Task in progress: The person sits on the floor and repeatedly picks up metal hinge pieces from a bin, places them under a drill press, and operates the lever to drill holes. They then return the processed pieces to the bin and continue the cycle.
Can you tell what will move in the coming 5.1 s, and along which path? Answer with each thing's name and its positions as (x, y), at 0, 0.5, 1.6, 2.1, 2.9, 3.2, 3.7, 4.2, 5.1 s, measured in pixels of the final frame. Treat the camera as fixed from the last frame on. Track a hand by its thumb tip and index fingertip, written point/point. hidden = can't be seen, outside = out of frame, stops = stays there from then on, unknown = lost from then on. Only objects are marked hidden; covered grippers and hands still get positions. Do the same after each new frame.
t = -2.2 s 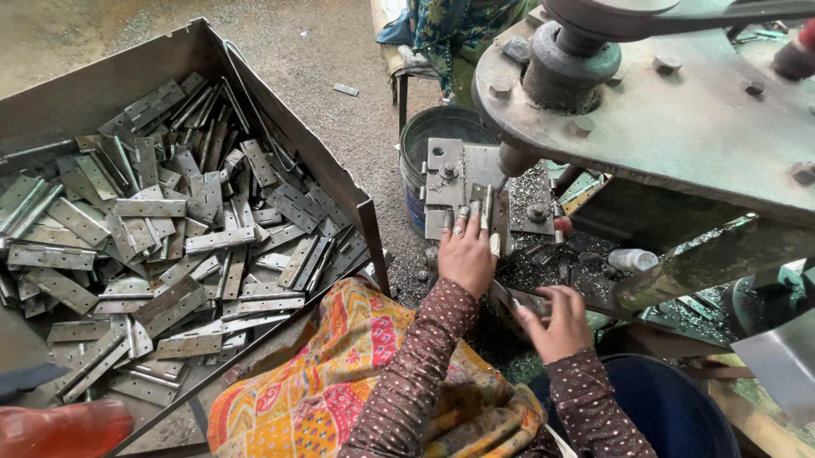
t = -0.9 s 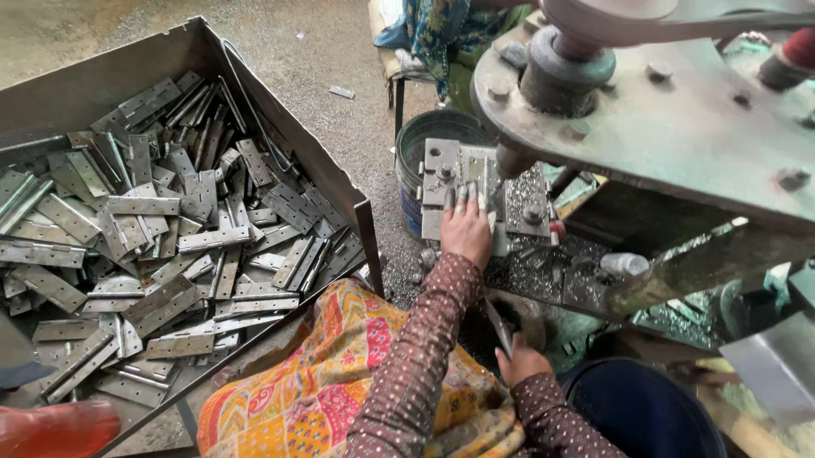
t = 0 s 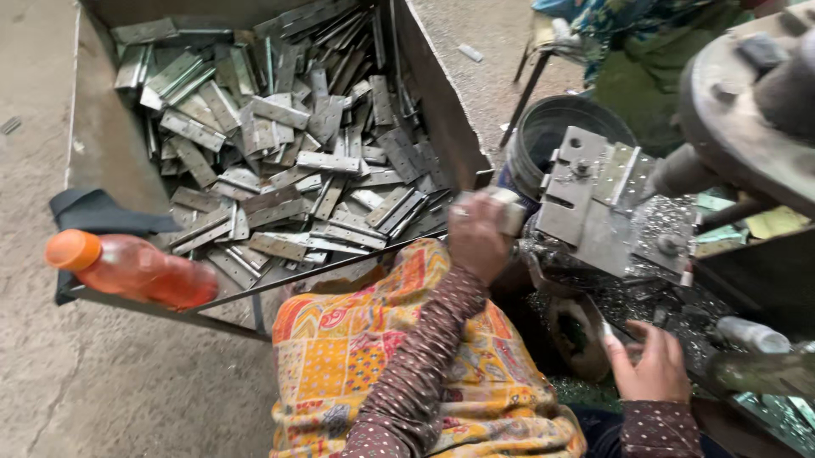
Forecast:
drill press lever: (604, 327) (594, 319) (606, 337) (608, 334) (615, 340) (616, 341) (622, 345) (577, 326) (572, 332)
metal hinge: (397, 211) (398, 203) (401, 201) (396, 192) (509, 215) (618, 234) (616, 223) (627, 217) (628, 182)
left hand: (507, 222)/(499, 202) (389, 220)/(393, 213) (395, 224)/(388, 210) (383, 210)/(380, 204) (498, 227)/(490, 203) (615, 270)/(619, 256) (597, 258)/(600, 240) (598, 261)/(601, 240) (606, 223)/(606, 208)
right hand: (611, 344)/(633, 332) (601, 341)/(620, 325) (653, 341)/(664, 322) (642, 341)/(666, 321) (651, 348)/(667, 326) (654, 354)/(663, 327) (656, 344)/(664, 326) (563, 357)/(592, 344) (564, 357)/(589, 351)

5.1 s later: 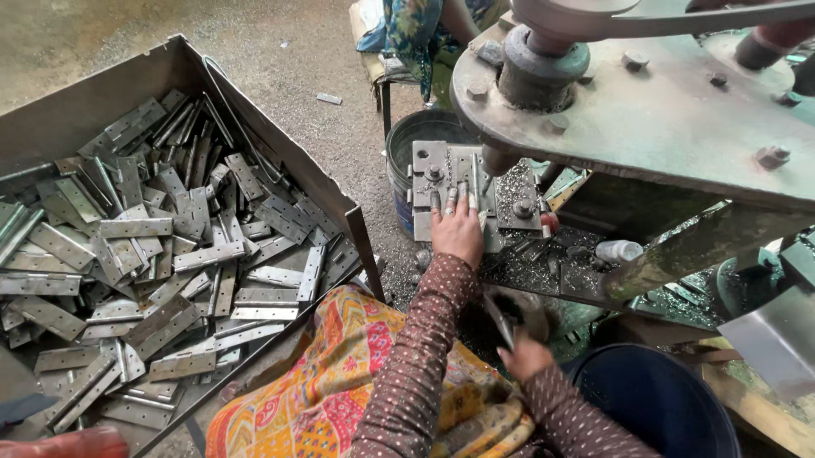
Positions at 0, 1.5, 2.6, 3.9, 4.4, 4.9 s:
drill press lever: (498, 321) (514, 316) (498, 323) (504, 302) (507, 309) (514, 317)
metal hinge: (472, 179) (478, 219) (476, 217) (474, 184) (472, 175) (467, 166)
left hand: (473, 219)/(470, 205) (495, 226)/(491, 216) (476, 254)/(468, 230) (475, 225)/(469, 219) (470, 221)/(466, 209) (448, 243)/(441, 223)
right hand: (500, 346)/(518, 331) (533, 309)/(543, 290) (496, 351)/(516, 332) (501, 337)/(526, 322) (504, 341)/(528, 326) (513, 343)/(535, 331)

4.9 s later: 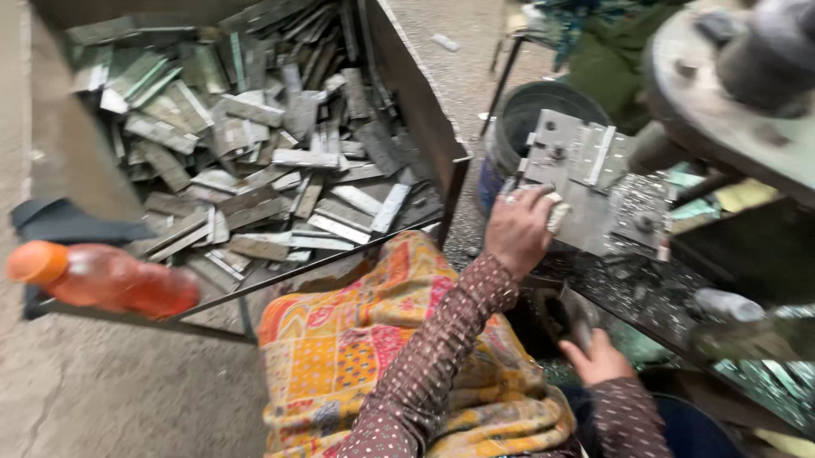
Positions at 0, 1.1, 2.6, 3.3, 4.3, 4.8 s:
metal hinge: (391, 207) (411, 193) (585, 213) (590, 184) (597, 166) (590, 168)
left hand: (553, 222)/(554, 199) (398, 214)/(401, 198) (578, 243)/(571, 227) (583, 217)/(580, 200) (580, 210)/(574, 206) (577, 209)/(572, 207)

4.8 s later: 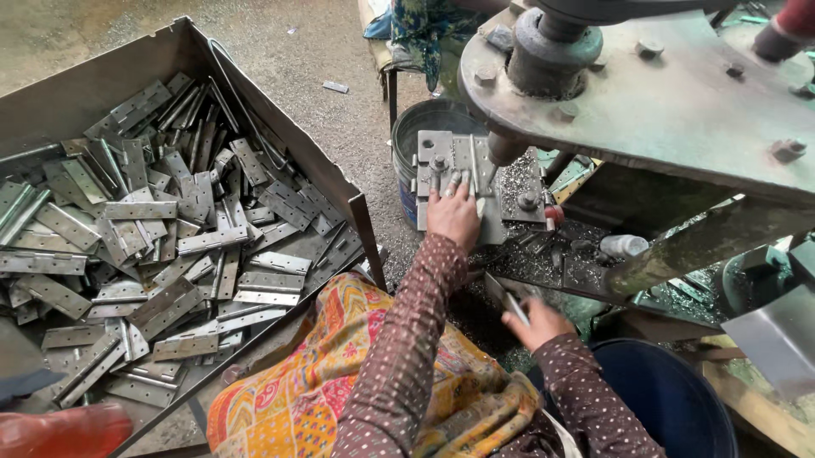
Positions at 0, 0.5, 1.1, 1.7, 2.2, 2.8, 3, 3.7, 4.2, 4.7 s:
drill press lever: (511, 303) (518, 308) (521, 303) (508, 305) (514, 296) (507, 310) (507, 305) (512, 292) (520, 299) (510, 283)
metal hinge: (472, 165) (500, 239) (474, 213) (485, 194) (482, 180) (481, 183) (480, 179) (481, 162) (473, 149) (473, 149)
left hand: (474, 204)/(471, 203) (501, 240)/(494, 234) (488, 239)/(460, 215) (488, 212)/(479, 197) (485, 202)/(476, 187) (480, 214)/(474, 204) (480, 213)/(475, 200) (480, 207)/(473, 200) (457, 223)/(455, 209) (288, 282)/(276, 274)
right hand: (510, 316)/(530, 308) (532, 291)/(548, 273) (532, 292)/(545, 276) (511, 321)/(531, 309) (509, 319)/(532, 311) (506, 330)/(526, 322) (505, 329)/(525, 317) (507, 321)/(532, 308) (513, 325)/(536, 301) (522, 299)/(533, 281)

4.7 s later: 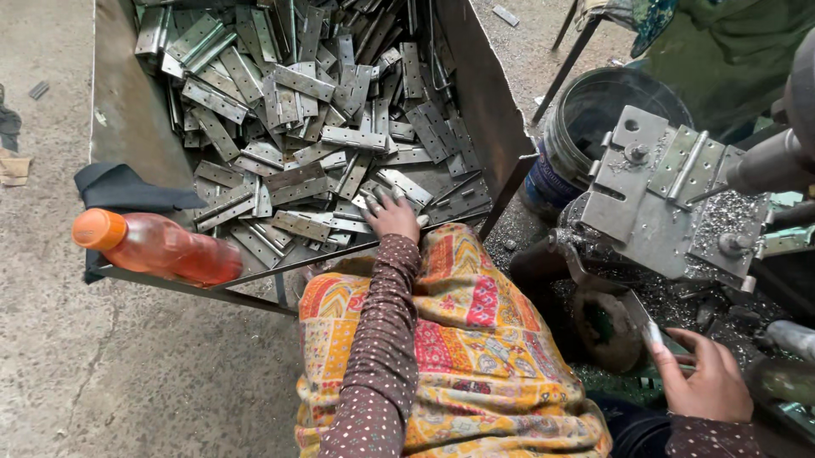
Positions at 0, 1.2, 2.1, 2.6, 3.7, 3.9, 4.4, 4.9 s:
drill press lever: (644, 323) (655, 345) (644, 336) (603, 342) (601, 343) (604, 338) (596, 343) (664, 349)
metal hinge: (374, 204) (686, 278) (671, 201) (666, 225) (684, 186) (689, 185) (692, 174) (679, 269)
left hand: (403, 207)/(394, 194) (680, 324)/(692, 304) (644, 240)/(645, 223) (637, 262)/(639, 242) (652, 231)/(652, 217) (651, 233)/(654, 215) (647, 222)/(646, 216) (649, 293)/(662, 272)
right hand: (654, 347)/(674, 335) (647, 347)/(668, 334) (640, 343)/(660, 331) (595, 362)/(622, 353) (587, 365)/(621, 359) (586, 364)/(620, 360) (577, 373)/(609, 366) (670, 346)/(714, 337)

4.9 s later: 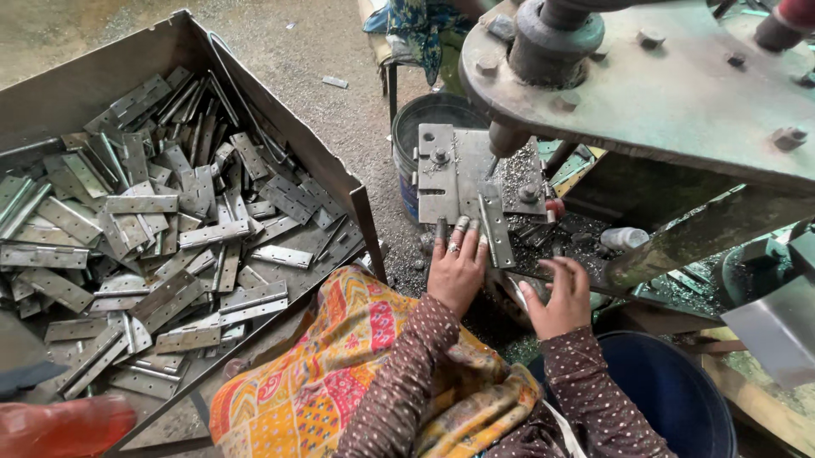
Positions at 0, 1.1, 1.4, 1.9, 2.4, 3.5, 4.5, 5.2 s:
drill press lever: (520, 293) (515, 296) (514, 293) (496, 310) (500, 307) (497, 308) (518, 294) (519, 298)
metal hinge: (488, 229) (477, 214) (478, 200) (475, 197) (470, 185) (473, 164) (476, 149) (476, 149)
left hand: (482, 257)/(482, 237) (488, 238)/(470, 216) (478, 223)/(471, 202) (475, 227)/(466, 203) (471, 209)/(465, 191) (470, 205)/(468, 189) (353, 232)/(341, 216) (258, 273)/(271, 251)
right hand: (522, 288)/(543, 266) (525, 287)/(541, 268) (524, 286)/(539, 267) (497, 335)/(513, 321) (498, 326)/(516, 317) (495, 329)/(512, 319) (513, 321)/(535, 311) (511, 323)/(532, 316)

